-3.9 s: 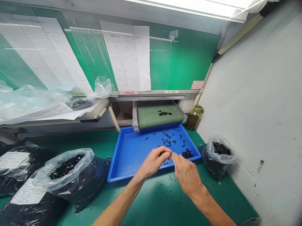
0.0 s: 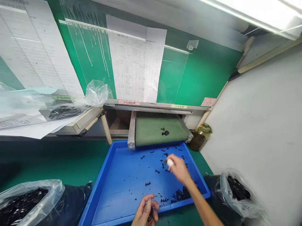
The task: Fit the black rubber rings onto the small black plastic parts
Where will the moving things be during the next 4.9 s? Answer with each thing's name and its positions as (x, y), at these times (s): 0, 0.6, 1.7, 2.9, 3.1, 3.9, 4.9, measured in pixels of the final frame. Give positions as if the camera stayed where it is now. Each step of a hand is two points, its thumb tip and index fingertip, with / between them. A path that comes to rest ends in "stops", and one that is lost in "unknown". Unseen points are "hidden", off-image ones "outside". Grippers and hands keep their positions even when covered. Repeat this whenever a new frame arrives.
handful of black rubber parts: (151, 215) outside (150, 219) outside outside outside outside
left hand: (151, 197)/(155, 195) (159, 225)/outside (154, 203)/(153, 203) (153, 216)/(153, 219) (151, 209)/(151, 209) (160, 214)/(160, 225) (157, 222)/outside
right hand: (173, 164)/(167, 162) outside (171, 141)/(165, 138) (175, 168)/(168, 163) (173, 143)/(168, 136) (171, 225)/(162, 225) outside/(156, 222)

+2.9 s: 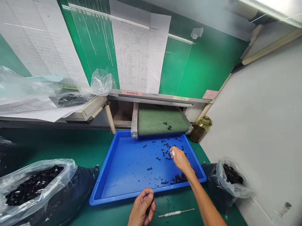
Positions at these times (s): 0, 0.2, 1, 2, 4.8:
handful of black rubber parts: (148, 210) (147, 203) (157, 209) (156, 214) hidden
left hand: (154, 191)/(154, 195) (152, 186)/(152, 187) (160, 190)/(160, 199) (158, 196)/(160, 207) unknown
right hand: (175, 155)/(168, 151) (173, 134)/(169, 127) (169, 199)/(161, 199) (165, 207)/(156, 197) (156, 147)/(151, 150)

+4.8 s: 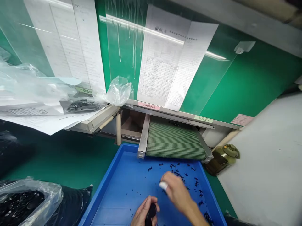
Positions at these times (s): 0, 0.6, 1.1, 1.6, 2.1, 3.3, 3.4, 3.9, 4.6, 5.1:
handful of black rubber parts: hidden outside outside outside outside (146, 212) (146, 214) outside outside (151, 221)
right hand: (168, 180)/(162, 183) (167, 224)/(162, 213) (169, 215)/(169, 197) outside/(169, 212) (172, 220)/(164, 212) (184, 133)/(183, 130) (185, 143)/(183, 139) (168, 209)/(169, 203) (165, 218)/(162, 218) (181, 190)/(173, 185)

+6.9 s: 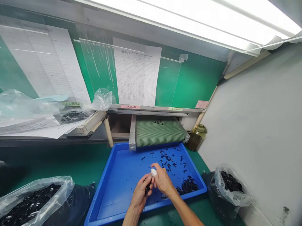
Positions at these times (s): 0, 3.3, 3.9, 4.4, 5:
small black ring part: hidden hidden (180, 204) (173, 214) hidden
left hand: (152, 175)/(153, 178) (175, 156)/(173, 154) (180, 204)/(179, 198) (173, 212)/(174, 207) (158, 156)/(157, 155)

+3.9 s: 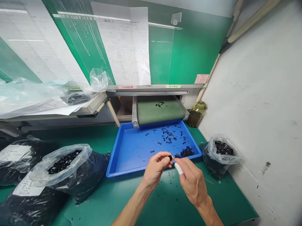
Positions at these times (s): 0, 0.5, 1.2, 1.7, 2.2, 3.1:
thin metal pick tool: (207, 180) (205, 178) hidden hidden hidden (209, 189)
small black ring part: (170, 158) (165, 164) hidden hidden hidden hidden
small black ring part: hidden hidden hidden hidden (163, 125) (164, 165)
left hand: (170, 158)/(170, 155) (165, 163)/(166, 161) (155, 129)/(155, 128) (157, 105)/(156, 104) (162, 124)/(163, 123) (163, 162)/(167, 160)
right hand: (183, 167)/(173, 160) (176, 168)/(167, 163) (173, 166)/(165, 160) unknown

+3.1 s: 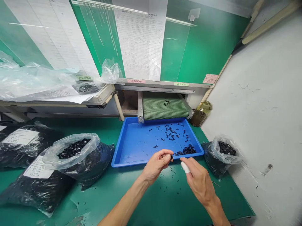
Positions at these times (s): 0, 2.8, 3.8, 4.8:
thin metal pick tool: (215, 183) hidden (216, 175) hidden
small black ring part: hidden (171, 122) (173, 160) hidden
left hand: (171, 155)/(174, 154) (172, 120)/(170, 121) (173, 157)/(174, 159) (168, 105)/(168, 109)

